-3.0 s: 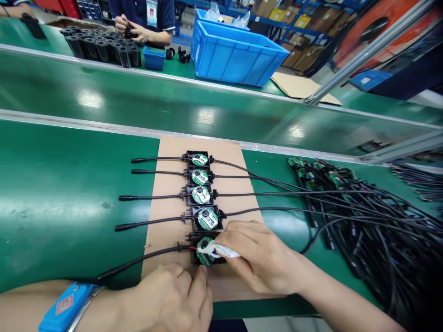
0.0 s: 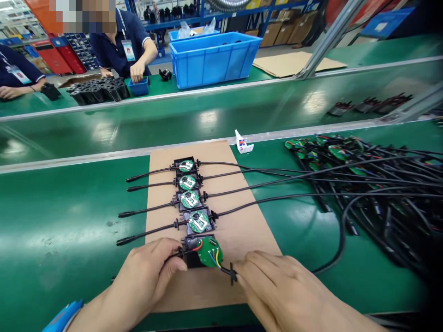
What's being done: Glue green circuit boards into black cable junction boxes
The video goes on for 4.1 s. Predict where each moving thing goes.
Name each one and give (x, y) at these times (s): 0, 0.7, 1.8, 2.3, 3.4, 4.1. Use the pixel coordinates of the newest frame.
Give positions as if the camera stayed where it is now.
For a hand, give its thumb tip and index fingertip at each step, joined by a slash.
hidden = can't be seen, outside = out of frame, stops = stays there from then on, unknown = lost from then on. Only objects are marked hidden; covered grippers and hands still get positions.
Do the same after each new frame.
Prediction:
left hand: (181, 259)/(180, 254) (186, 256)/(186, 249) (177, 259)/(191, 243) (183, 268)/(197, 247) (195, 276)/(216, 251) (175, 233)/(176, 239)
right hand: (251, 279)/(247, 294) (219, 266)/(209, 255) (217, 266)/(205, 251) (237, 268)/(228, 262) (232, 244)/(227, 251) (246, 229)/(239, 238)

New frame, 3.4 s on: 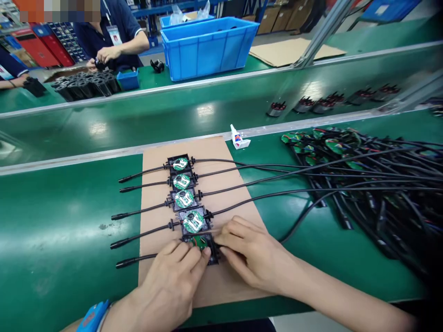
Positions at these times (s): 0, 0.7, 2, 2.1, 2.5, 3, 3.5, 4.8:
left hand: (190, 276)/(211, 251) (169, 236)/(170, 241) (173, 220)/(177, 223) (175, 221)/(179, 228) (171, 223)/(169, 229) (169, 243)/(185, 220) (190, 231)/(199, 232) (187, 235)/(206, 218)
right hand: (227, 244)/(222, 250) (241, 228)/(234, 237) (212, 234)/(198, 224) (212, 234)/(198, 223) (210, 235)/(199, 226) (212, 230)/(203, 229) (224, 230)/(218, 235) (217, 211)/(216, 214)

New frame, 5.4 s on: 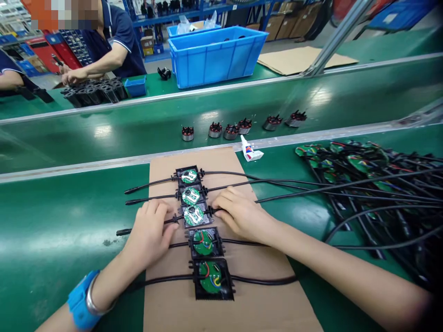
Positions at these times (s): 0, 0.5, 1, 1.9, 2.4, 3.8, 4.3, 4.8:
left hand: (170, 221)/(174, 216) (181, 212)/(183, 217) (178, 214)/(180, 217) (174, 225)/(179, 232) (184, 228)/(200, 231) (191, 233)/(208, 216) (187, 230)/(205, 216) (180, 220)/(183, 225)
right hand: (220, 210)/(214, 211) (227, 224)/(225, 231) (212, 226)/(207, 224) (209, 231)/(198, 222) (213, 227)/(200, 220) (218, 211)/(217, 218) (219, 212)/(216, 219) (187, 241)/(190, 241)

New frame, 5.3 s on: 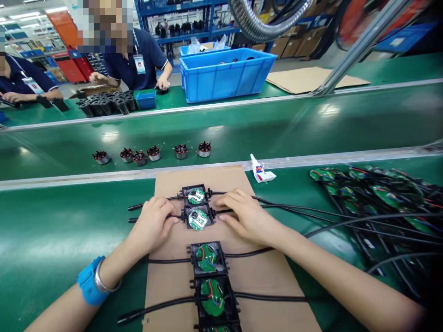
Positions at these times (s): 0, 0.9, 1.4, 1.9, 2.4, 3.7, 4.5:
black junction box with cabled green board: (198, 219) (197, 217) (197, 217) (197, 217) (197, 226) stops
left hand: (173, 217)/(173, 217) (176, 219)/(181, 224) (176, 220)/(182, 224) (178, 221)/(183, 225) (178, 223)/(182, 228) (188, 239)/(192, 236) (188, 247)/(202, 240)
right hand: (226, 212)/(219, 207) (221, 223)/(211, 223) (209, 221)/(205, 220) (209, 220)/(207, 220) (211, 240)/(203, 232) (220, 242)/(210, 238) (220, 226)/(222, 236)

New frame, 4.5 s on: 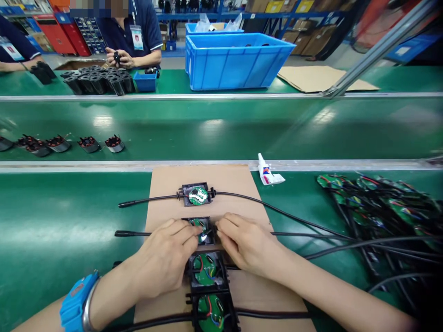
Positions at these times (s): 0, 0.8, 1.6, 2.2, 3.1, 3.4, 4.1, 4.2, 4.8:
black junction box with cabled green board: (197, 195) (197, 195) (200, 189) (197, 193) (193, 208) (192, 208) (194, 210) stops
left hand: (185, 253)/(201, 245) (184, 252)/(208, 233) (172, 194)/(174, 196) (180, 194)/(179, 197) (177, 202)/(174, 220) (173, 207)/(169, 215) (168, 222)/(184, 203) (174, 217)/(187, 200) (188, 222)/(198, 221)
right hand: (223, 232)/(223, 242) (220, 228)/(213, 231) (228, 197)/(224, 202) (218, 195)/(214, 198) (208, 217)/(203, 219) (209, 218)/(201, 218) (210, 219)/(203, 220) (217, 224)/(197, 215) (216, 212)/(213, 217)

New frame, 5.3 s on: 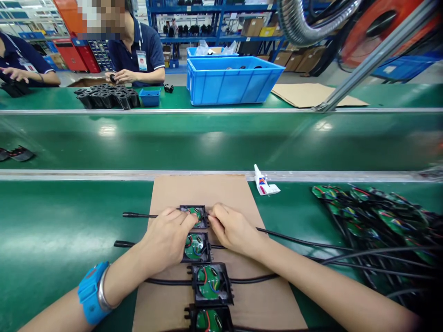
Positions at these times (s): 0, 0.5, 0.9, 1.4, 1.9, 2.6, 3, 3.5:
black junction box with cabled green board: hidden hidden hidden hidden hidden outside outside (211, 291)
black junction box with cabled green board: (210, 283) (210, 283) (210, 283) (210, 283) (210, 283) (210, 283) (210, 283) (200, 249)
black junction box with cabled green board: (195, 247) (195, 247) (195, 247) (195, 247) (195, 247) (195, 247) (195, 247) (195, 221)
black junction box with cabled green board: (195, 217) (195, 217) (196, 216) (195, 217) (196, 217) (183, 216) (191, 225) hidden
left hand: (183, 230)/(196, 224) (184, 231)/(203, 220) (188, 229)/(200, 223) (182, 229)/(202, 222) (184, 226)/(203, 218) (172, 214)/(174, 218) outside (160, 263)/(156, 250)
right hand: (212, 217)/(213, 224) (213, 219)/(214, 229) (212, 223)/(210, 230) (215, 216)/(209, 220) (214, 215)/(210, 223) (171, 234)/(177, 229) outside/(241, 307) (267, 257)/(251, 239)

